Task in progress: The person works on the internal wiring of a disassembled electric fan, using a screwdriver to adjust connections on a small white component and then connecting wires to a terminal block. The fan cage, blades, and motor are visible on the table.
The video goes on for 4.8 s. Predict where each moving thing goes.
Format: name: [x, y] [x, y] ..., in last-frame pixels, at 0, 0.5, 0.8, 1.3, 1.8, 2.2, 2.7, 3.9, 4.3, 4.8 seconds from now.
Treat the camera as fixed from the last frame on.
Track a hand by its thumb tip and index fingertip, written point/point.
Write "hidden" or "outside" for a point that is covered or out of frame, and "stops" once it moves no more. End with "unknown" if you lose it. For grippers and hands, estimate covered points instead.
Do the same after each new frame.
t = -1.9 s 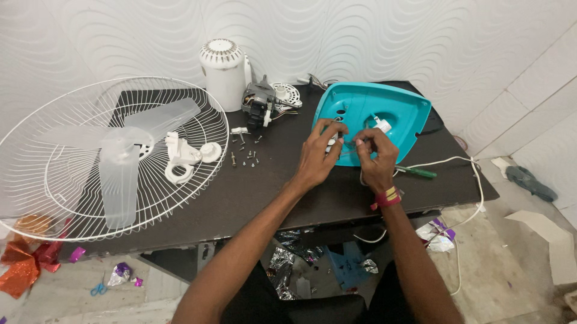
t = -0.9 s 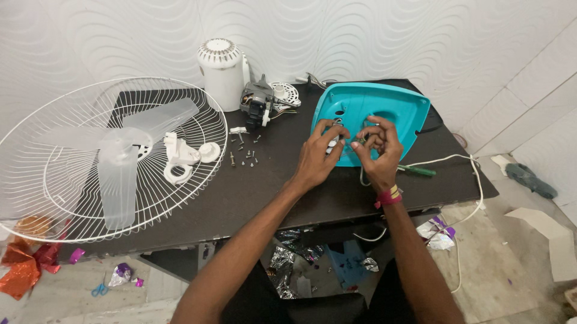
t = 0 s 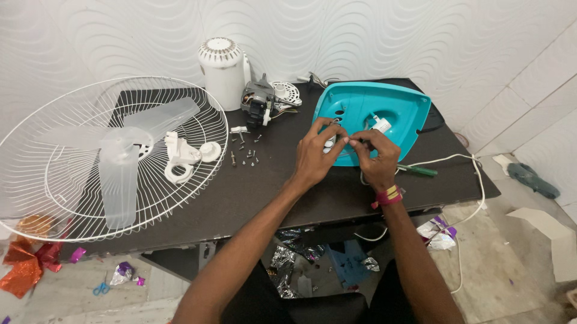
left hand: [346, 139]/[344, 134] [340, 140]/[346, 117] [339, 136]/[333, 111] [338, 142]/[335, 115] [339, 141]/[337, 114] [340, 142]/[338, 115] [340, 143]/[339, 116] [340, 149]/[339, 117] [340, 148]/[339, 117] [341, 143]/[340, 116]

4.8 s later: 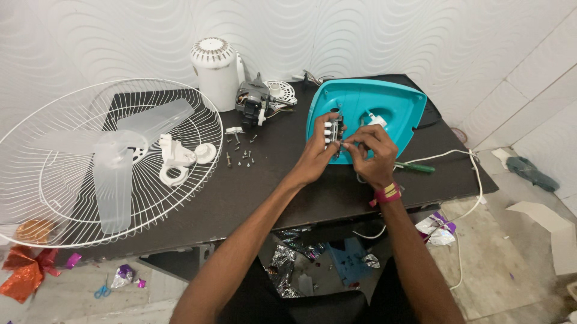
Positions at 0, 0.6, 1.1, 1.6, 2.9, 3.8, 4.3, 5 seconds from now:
push-button switch block: [333, 132] [334, 132] [331, 132] [329, 131] [326, 128] stops
white power cord: [358, 178] [358, 178] [359, 180] [359, 179] [358, 170] [359, 167] [360, 165] [366, 181]
small white capacitor: [378, 121] [378, 121] [378, 121] [378, 121] [370, 130] stops
left hand: [337, 141]/[335, 115] [341, 142]/[336, 118] [340, 142]/[333, 118] [337, 140]/[331, 117] [334, 136]/[327, 113] [329, 131]/[322, 110] stops
right hand: [344, 143]/[348, 140] [344, 143]/[350, 141] [344, 144]/[348, 142] [341, 145]/[344, 141] [377, 128]/[375, 121] [335, 151]/[339, 139] [338, 162]/[341, 157] [349, 149]/[353, 142]

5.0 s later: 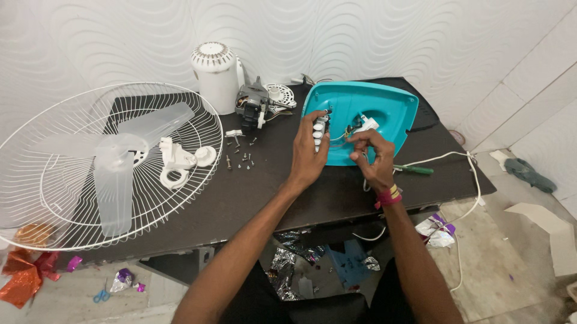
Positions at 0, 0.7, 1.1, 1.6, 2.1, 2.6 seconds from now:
push-button switch block: [321, 131] [330, 137] [332, 138] stops
left hand: [326, 133]/[322, 112] [340, 141]/[338, 120] [341, 140]/[334, 116] [342, 141]/[340, 118] [344, 142]/[345, 122] [343, 142]/[339, 126]
right hand: [347, 151]/[351, 144] [354, 138]/[354, 131] [351, 140]/[352, 132] [350, 140]/[351, 133] [349, 142]/[352, 134] [351, 142]/[353, 138]

